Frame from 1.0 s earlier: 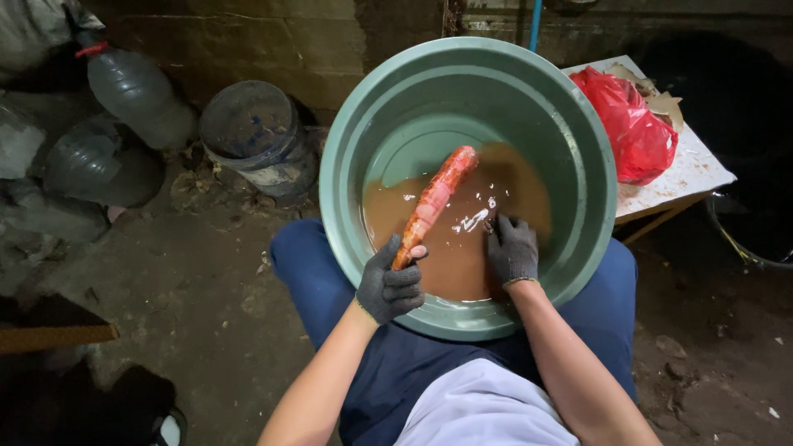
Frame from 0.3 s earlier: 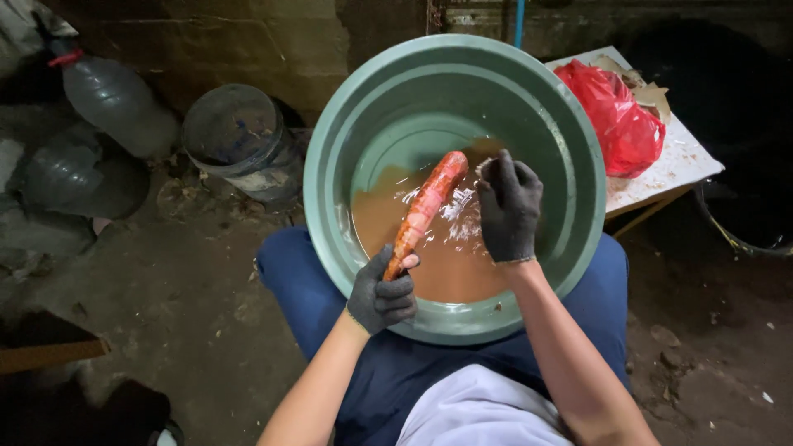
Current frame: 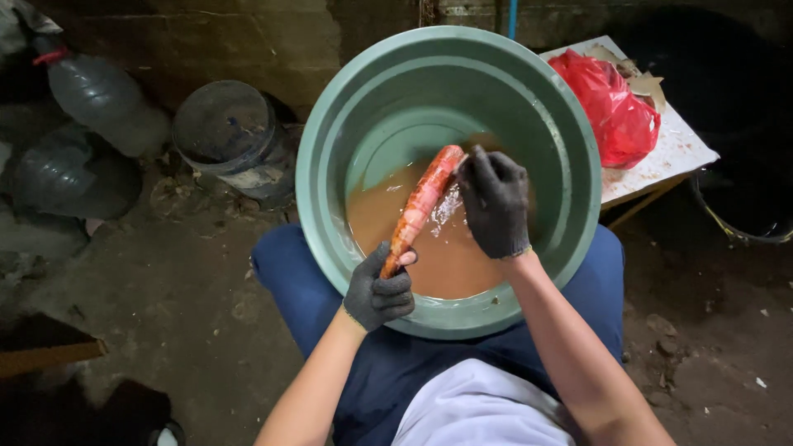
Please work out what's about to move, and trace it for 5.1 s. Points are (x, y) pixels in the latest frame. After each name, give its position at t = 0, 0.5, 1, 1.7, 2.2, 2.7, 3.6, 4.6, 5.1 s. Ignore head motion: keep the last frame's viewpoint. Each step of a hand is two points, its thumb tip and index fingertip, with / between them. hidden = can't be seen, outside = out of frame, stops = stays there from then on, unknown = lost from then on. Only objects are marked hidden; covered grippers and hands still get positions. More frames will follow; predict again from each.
long orange carrot: (423, 207) (420, 208) (416, 212) (409, 211) (431, 235) (436, 244) (439, 247) (443, 251) (452, 250)
small dark scrubber: (463, 162) (459, 162) (474, 192) (479, 225) (465, 231) (445, 243) (450, 242) (462, 235) (483, 227)
left hand: (385, 242)/(402, 261) (383, 244)/(401, 261) (388, 241)/(404, 257) (385, 238)/(402, 252) (414, 247)/(429, 260) (435, 276)/(423, 258) (433, 284)/(424, 264) (434, 276)/(414, 256) (444, 276)/(425, 263)
right hand: (461, 175)/(470, 151) (456, 173)/(470, 147) (452, 207)/(481, 171) (460, 238)/(487, 202) (457, 228)/(472, 217) (438, 256)/(443, 233) (445, 255)/(451, 232) (457, 248)/(464, 227) (475, 232)/(488, 226)

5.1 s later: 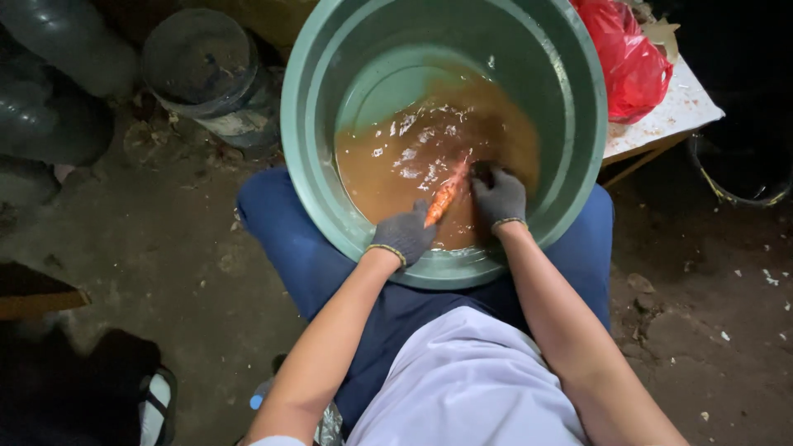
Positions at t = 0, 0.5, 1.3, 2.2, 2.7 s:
long orange carrot: (446, 193) (439, 215) (437, 214) (455, 203) (434, 206)
small dark scrubber: (478, 173) (471, 191) (454, 196) (474, 181) (442, 193)
left hand: (437, 219)/(417, 207) (438, 229)/(411, 212) (433, 227)/(412, 211) (447, 230)/(440, 210) (426, 217)/(426, 201)
right hand: (470, 178)/(483, 172) (461, 196)/(469, 187) (448, 208)/(453, 190) (462, 189)/(474, 176) (444, 204)/(446, 184)

